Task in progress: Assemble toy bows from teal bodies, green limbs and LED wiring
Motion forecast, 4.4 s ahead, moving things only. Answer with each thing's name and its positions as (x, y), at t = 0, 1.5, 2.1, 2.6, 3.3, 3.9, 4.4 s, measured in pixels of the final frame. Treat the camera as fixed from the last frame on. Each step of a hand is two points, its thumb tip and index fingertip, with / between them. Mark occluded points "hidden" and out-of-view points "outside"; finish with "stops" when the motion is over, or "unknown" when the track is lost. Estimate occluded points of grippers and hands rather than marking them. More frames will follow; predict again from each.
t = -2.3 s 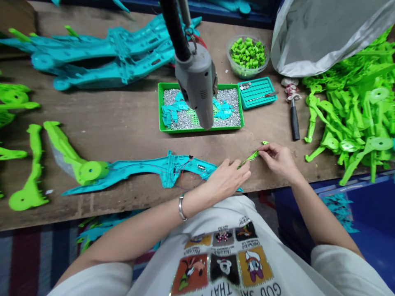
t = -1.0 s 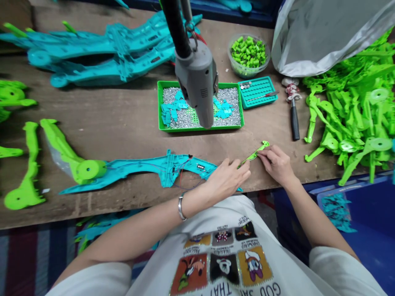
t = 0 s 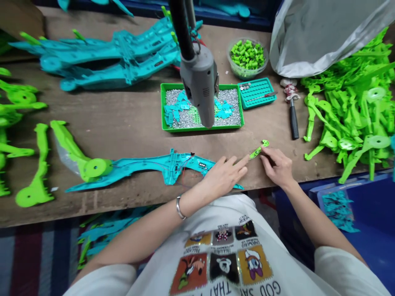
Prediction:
thin red and black LED wire: (253, 155) (239, 165) stops
left hand: (237, 174)/(241, 171) (237, 174)/(231, 169) (234, 172)/(235, 166) (228, 181)/(229, 175) (232, 173)/(230, 174) (228, 167)/(227, 169) (229, 174)/(229, 176)
right hand: (264, 159)/(259, 148) (242, 163)/(240, 167) stops

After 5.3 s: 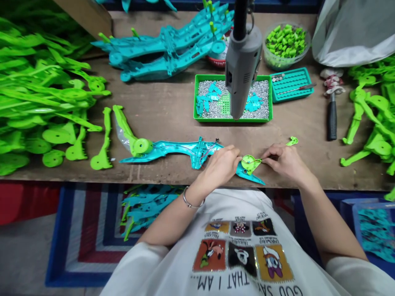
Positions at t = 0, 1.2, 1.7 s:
green limb half with open channel: (267, 158) (277, 154) (277, 154)
thin red and black LED wire: (253, 160) (248, 157) (242, 161)
left hand: (239, 158)/(238, 162) (236, 156)/(237, 160) (231, 160)/(230, 163)
right hand: (265, 159)/(263, 161) (259, 165)/(247, 163) (256, 166)/(240, 161)

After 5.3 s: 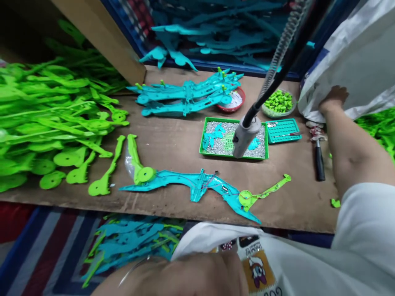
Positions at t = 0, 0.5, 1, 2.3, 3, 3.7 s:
green limb half with open channel: (265, 194) (265, 194) (265, 194) (269, 194) (277, 192) (293, 193)
translucent curved blade insert: hidden (350, 111) (290, 196) (274, 200) (282, 200) (287, 198)
translucent curved blade insert: hidden (340, 117) (306, 145) stops
right hand: (320, 97)/(338, 85) (341, 134)/(344, 134) (289, 193)/(288, 189) (267, 198)/(275, 202) (285, 177)/(290, 185) (340, 136)/(347, 140)

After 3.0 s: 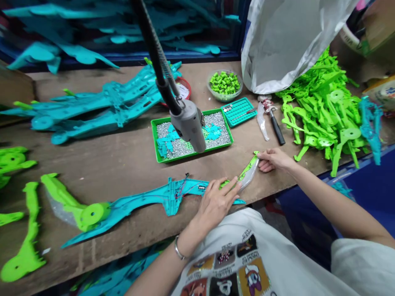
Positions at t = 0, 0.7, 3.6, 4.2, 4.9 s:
green limb cover half: hidden hidden (244, 166) (227, 177) (222, 182)
left hand: (237, 196)/(241, 184) (232, 198)/(240, 183) (235, 190)/(237, 174) (218, 204)/(220, 183) (217, 210)/(217, 190)
right hand: (254, 154)/(260, 160) (285, 103)/(291, 105) unknown

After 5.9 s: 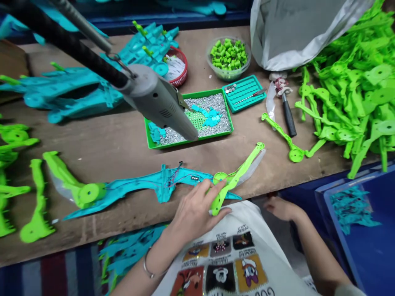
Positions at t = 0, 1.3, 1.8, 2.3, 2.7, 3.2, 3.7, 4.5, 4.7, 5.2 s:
green limb cover half: (236, 178) (235, 167) (246, 167) (245, 162) (244, 164) (246, 165) (247, 165) (247, 162) (251, 158) (251, 159)
left hand: (228, 208)/(225, 181) (229, 190)/(226, 175) (240, 189)/(236, 169) (238, 185)/(236, 171) (239, 186)/(240, 167) (233, 187)/(244, 174) (233, 187)/(244, 173) (239, 183)/(242, 166) (242, 182)/(245, 161) (242, 181)/(245, 161)

